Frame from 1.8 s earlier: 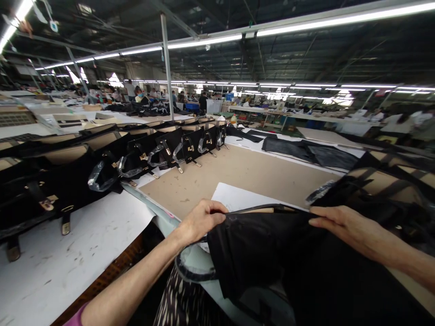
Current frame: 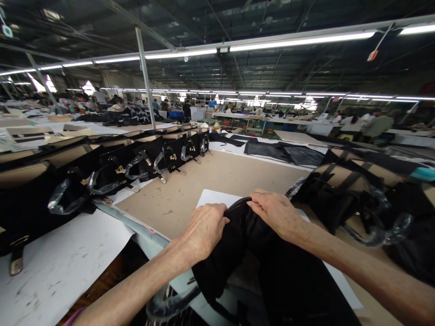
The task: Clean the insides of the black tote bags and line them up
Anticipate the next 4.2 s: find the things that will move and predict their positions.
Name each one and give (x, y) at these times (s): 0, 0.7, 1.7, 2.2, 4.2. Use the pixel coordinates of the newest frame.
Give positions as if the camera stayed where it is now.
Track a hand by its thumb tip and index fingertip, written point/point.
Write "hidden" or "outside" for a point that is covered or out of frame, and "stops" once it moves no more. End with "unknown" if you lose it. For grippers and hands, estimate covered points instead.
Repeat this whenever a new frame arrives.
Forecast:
black tote bag with tan lining: (262, 258) (263, 256) (264, 249) (270, 249) (260, 249)
left hand: (226, 220)/(222, 224) (238, 211)/(233, 213) (244, 202)/(240, 205) (250, 205)/(251, 208) (247, 200)/(250, 204)
right hand: (251, 202)/(256, 210) (249, 199)/(254, 205) (267, 217)/(268, 199) (276, 211)/(279, 220) unknown

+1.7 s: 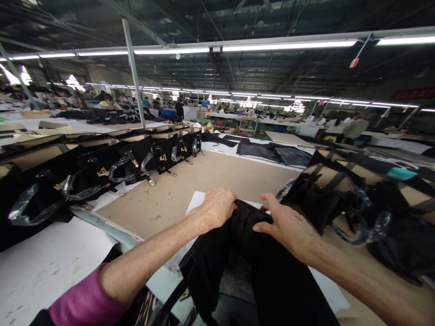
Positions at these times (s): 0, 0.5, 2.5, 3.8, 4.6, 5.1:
black tote bag with tan lining: (255, 258) (261, 257) (251, 258) (252, 297) (263, 248) (267, 230)
left hand: (234, 207)/(230, 210) (241, 210)/(242, 214) (238, 205)/(241, 208) (187, 261)/(176, 274) (182, 215)/(187, 209) (228, 219)/(226, 199)
right hand: (258, 223)/(260, 203) (267, 216)/(271, 225) unknown

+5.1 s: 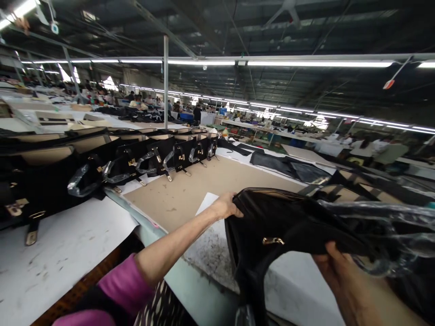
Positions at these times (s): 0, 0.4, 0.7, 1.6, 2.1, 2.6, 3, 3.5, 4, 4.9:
black tote bag with tan lining: (279, 235) (233, 241) (236, 243) (236, 237) (237, 236) (238, 234) (238, 234) (237, 232) (238, 232) (234, 235)
left hand: (243, 218)/(241, 201) (222, 197)/(225, 194) (227, 199)/(243, 188) (244, 196)/(238, 197) (244, 194)/(239, 195) (243, 195)/(240, 196) (243, 192)/(240, 195) (241, 190)/(240, 192) (242, 190)/(241, 192) (233, 200)/(236, 181)

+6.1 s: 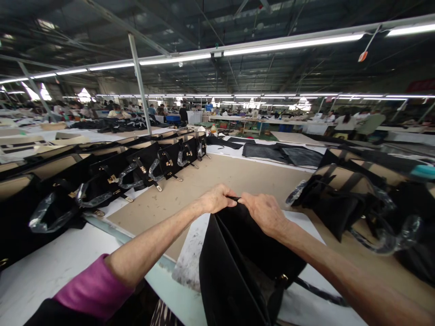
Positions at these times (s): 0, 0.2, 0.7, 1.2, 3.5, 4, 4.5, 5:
black tote bag with tan lining: (245, 263) (244, 262) (244, 260) (258, 246) (271, 240) (270, 238) stops
left hand: (235, 205)/(238, 206) (234, 208)/(239, 200) (225, 210)/(231, 192) (224, 204)/(224, 188) (237, 210)/(239, 207) (239, 203)/(239, 204) (239, 202)/(240, 202) (247, 198)/(246, 197)
right hand: (240, 200)/(246, 206) (240, 199)/(245, 204) (228, 205)/(231, 208) (257, 190)/(262, 197) unknown

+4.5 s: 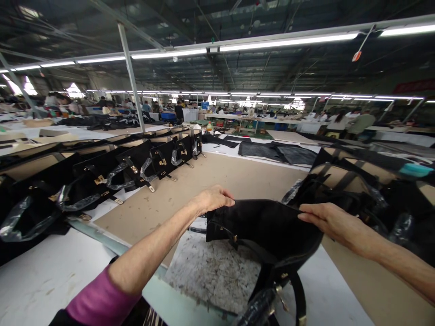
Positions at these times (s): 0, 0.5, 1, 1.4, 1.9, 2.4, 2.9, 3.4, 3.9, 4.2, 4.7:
left hand: (234, 205)/(235, 204) (242, 200)/(241, 199) (248, 202)/(247, 200) (260, 201)/(259, 199) (274, 203)/(273, 202) (277, 206)/(277, 207) (276, 207)/(275, 210) (249, 205)/(249, 208) (231, 205)/(227, 214) (229, 206)/(229, 214) (216, 205)/(217, 214)
right hand: (299, 215)/(310, 225) (300, 216)/(313, 227) (300, 216)/(311, 226) (301, 216)/(316, 227) (301, 216)/(313, 228) (293, 213)/(295, 218) (284, 205)/(290, 216) (276, 203)/(277, 210) (259, 199)/(266, 209) (237, 201)/(245, 212) (219, 203)/(228, 214)

